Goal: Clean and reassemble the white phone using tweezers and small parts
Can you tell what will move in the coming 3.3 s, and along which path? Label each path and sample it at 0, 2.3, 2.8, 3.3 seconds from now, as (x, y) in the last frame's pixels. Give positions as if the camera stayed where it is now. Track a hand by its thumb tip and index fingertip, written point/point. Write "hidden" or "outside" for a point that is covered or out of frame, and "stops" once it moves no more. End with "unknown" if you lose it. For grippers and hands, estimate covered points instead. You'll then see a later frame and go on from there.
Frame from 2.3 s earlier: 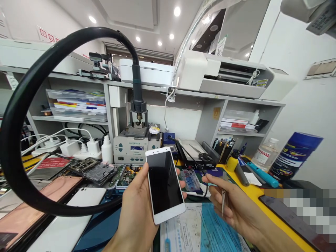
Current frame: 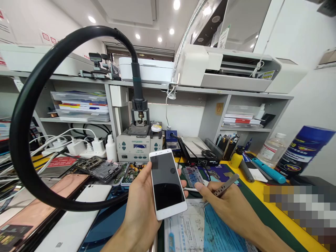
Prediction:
metal tweezers: (220, 190) (208, 230) stops
left hand: (155, 162)/(174, 163) (156, 163)/(185, 171) (149, 163)/(184, 173) (150, 163)/(189, 176)
right hand: (198, 183)/(213, 205) (183, 221)/(185, 220) unknown

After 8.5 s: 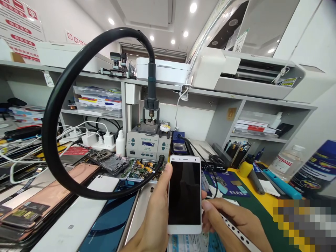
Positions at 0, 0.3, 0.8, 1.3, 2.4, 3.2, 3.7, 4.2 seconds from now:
white smartphone: hidden (187, 196) (190, 199) (191, 205) (194, 212) (195, 216) (196, 216) hidden
metal tweezers: (231, 226) (236, 221) (238, 218) (240, 221) (254, 223) (252, 220) (257, 221) (256, 221)
right hand: (203, 201)/(205, 224) (207, 199)/(208, 210) (210, 199)/(210, 201) (212, 200)/(205, 199) (217, 189)/(210, 200) (215, 189)/(215, 212) (216, 192)/(216, 213) (220, 189)/(212, 196)

